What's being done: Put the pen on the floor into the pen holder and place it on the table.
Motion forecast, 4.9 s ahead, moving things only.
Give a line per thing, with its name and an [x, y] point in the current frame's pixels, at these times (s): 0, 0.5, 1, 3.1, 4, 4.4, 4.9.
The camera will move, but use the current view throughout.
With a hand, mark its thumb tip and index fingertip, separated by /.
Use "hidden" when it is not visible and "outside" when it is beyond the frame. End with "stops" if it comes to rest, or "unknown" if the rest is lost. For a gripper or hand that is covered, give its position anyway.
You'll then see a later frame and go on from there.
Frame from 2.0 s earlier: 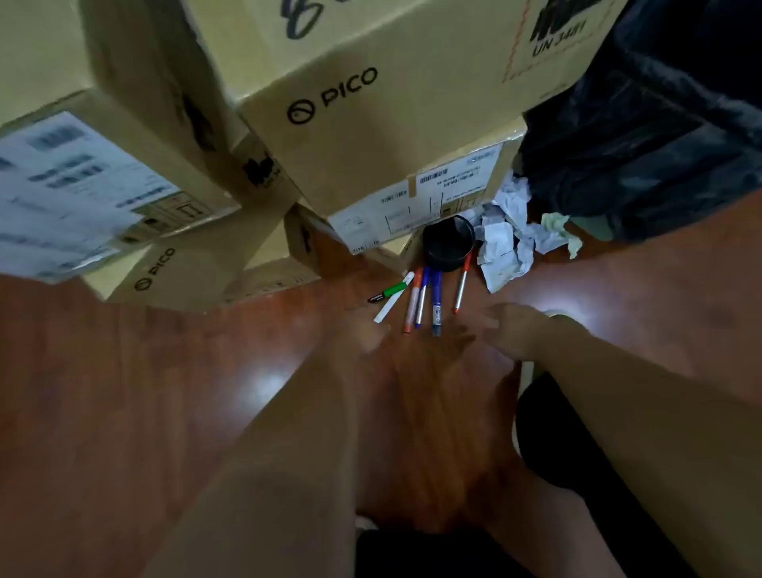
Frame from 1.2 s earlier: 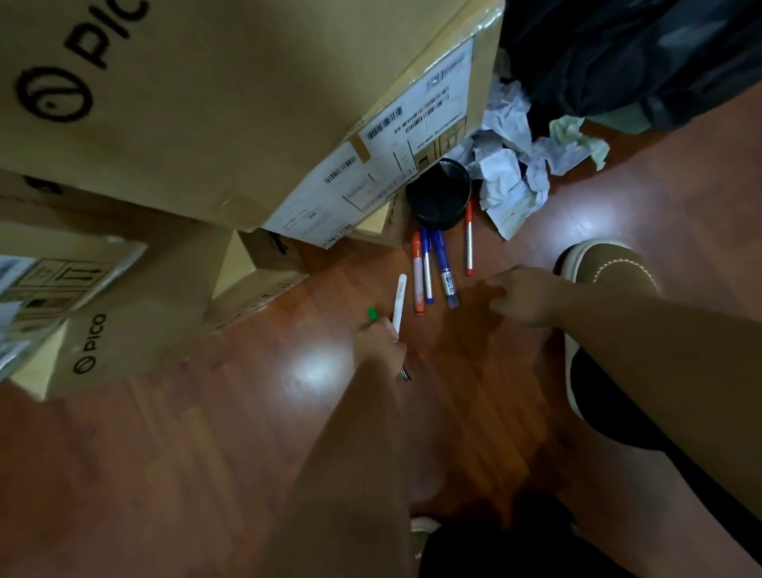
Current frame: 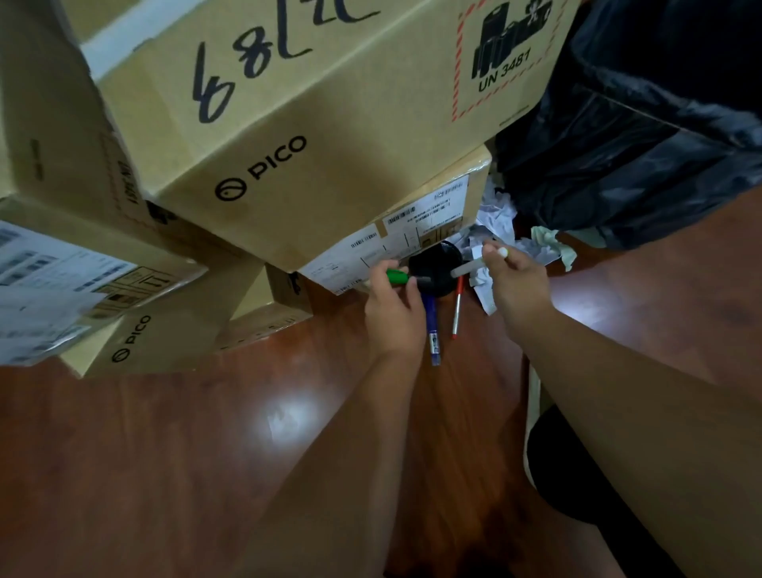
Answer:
black mesh pen holder: [436, 268] [436, 268] [436, 268] [436, 268] [436, 268] [436, 268] [451, 298]
green-capped black pen: [408, 279] [424, 279] stops
white highlighter with yellow-green cap: [477, 263] [445, 263] stops
thin blue and white pen: [417, 325] [417, 325] [417, 325] [399, 335] [427, 282] [427, 303] [427, 303]
thick blue marker: [432, 330] [432, 330] [432, 330] [438, 319] [487, 238] [469, 251] [445, 268]
left hand: [408, 280]/[395, 261] [415, 299]/[399, 285] [411, 345]/[399, 333] [408, 361]/[395, 352] [430, 283]/[425, 260] [407, 288]/[402, 269] [417, 283]/[421, 289]
right hand: [487, 245]/[482, 242] [482, 301]/[489, 283] [462, 342]/[443, 321] [433, 341]/[437, 335] [463, 250]/[466, 239] [464, 255]/[465, 236] [465, 284]/[461, 289]

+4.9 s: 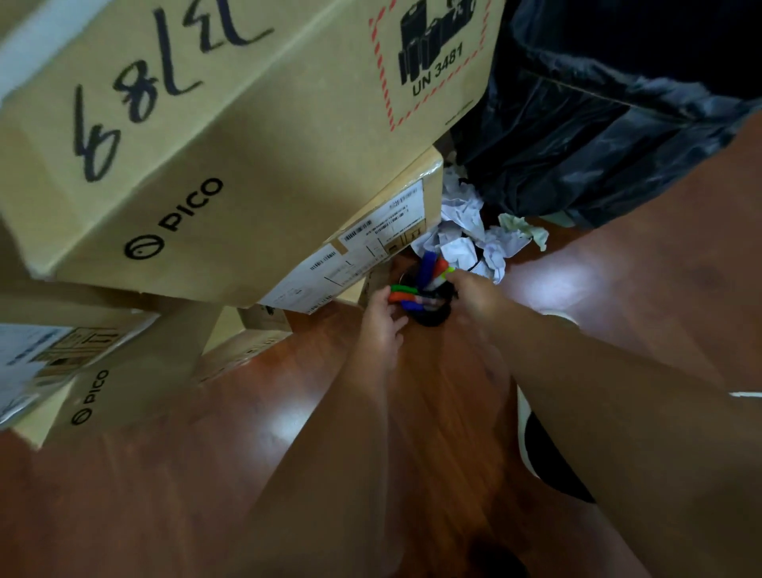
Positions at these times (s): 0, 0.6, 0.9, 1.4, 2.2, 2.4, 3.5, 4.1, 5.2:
black mesh pen holder: [427, 299] [406, 362] [156, 519] hidden hidden hidden hidden hidden hidden
left hand: [390, 291]/[397, 294] [334, 411]/[345, 363] outside unknown
right hand: [439, 284]/[437, 289] [447, 346]/[434, 349] [360, 500]/[228, 468] unknown

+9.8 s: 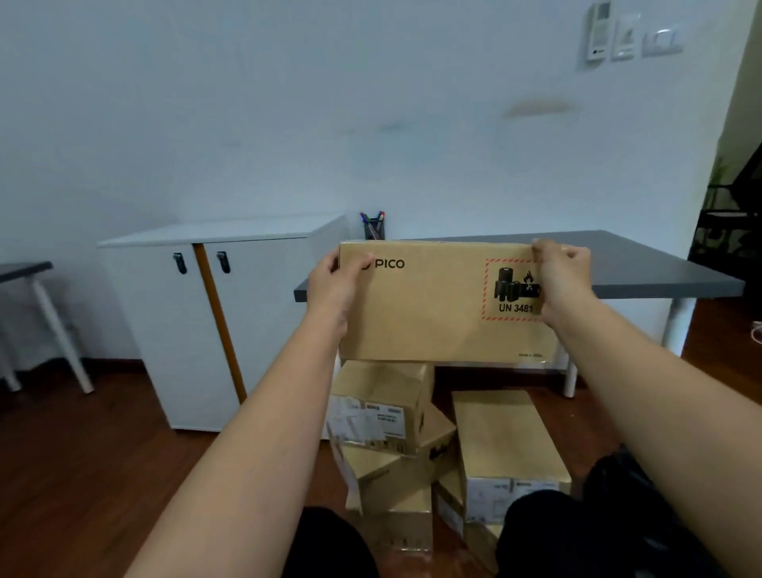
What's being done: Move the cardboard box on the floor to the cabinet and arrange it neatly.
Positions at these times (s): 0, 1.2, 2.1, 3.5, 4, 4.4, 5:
PICO cardboard box with white tape: [450, 303] [269, 212] [276, 206] [225, 203] [210, 204] [156, 205] [153, 205]
left hand: [370, 255]/[362, 253] [208, 201]/[187, 190] [230, 193]/[228, 190] [243, 214]/[207, 184] [200, 218]/[183, 194] [148, 217]/[143, 203] [143, 230]/[141, 235]
right hand: [538, 242]/[550, 250] [318, 193]/[334, 171] [320, 200]/[338, 172] [289, 215]/[304, 205] [264, 220]/[272, 215] [202, 224]/[212, 217] [188, 225]/[196, 220]

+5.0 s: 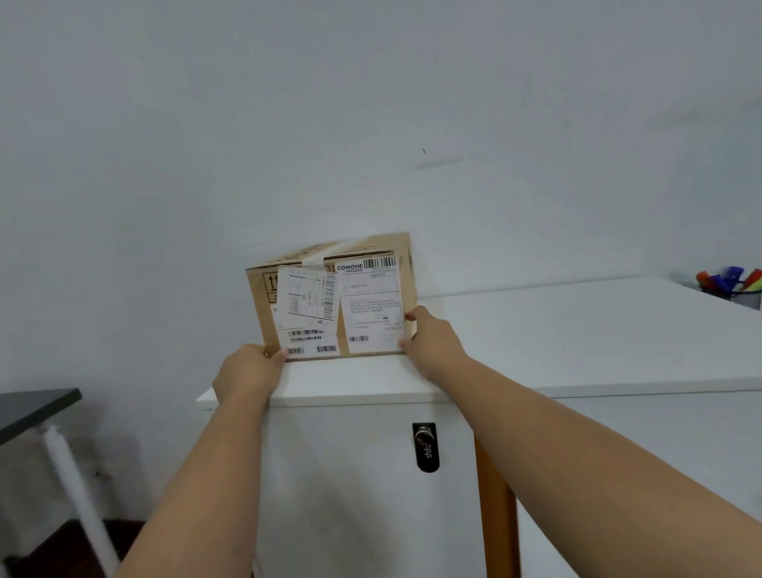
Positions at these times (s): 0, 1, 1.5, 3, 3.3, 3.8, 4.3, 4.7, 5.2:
plain-topped cardboard box with shipping labels: outside outside outside hidden hidden outside [559, 320] [484, 291] [483, 287]
left hand: [282, 349]/[272, 358] outside unknown
right hand: [402, 337]/[408, 321] outside unknown

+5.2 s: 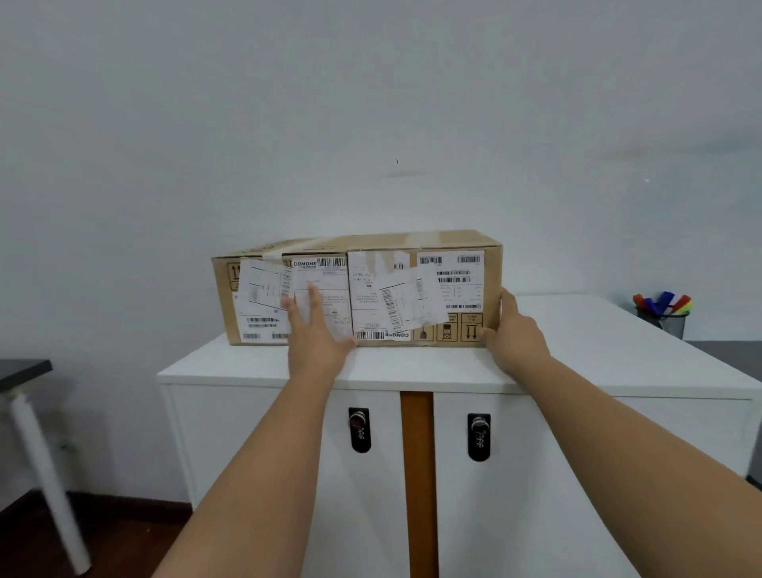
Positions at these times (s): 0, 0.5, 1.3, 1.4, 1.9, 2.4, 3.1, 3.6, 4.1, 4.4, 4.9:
cardboard box with handwritten numbers and clear tape: outside outside outside outside outside outside hidden hidden outside [660, 328] [592, 289]
left hand: [356, 338]/[308, 285] [546, 370]/[518, 328] outside outside outside outside unknown
right hand: [486, 329]/[500, 290] [676, 400]/[682, 365] unknown

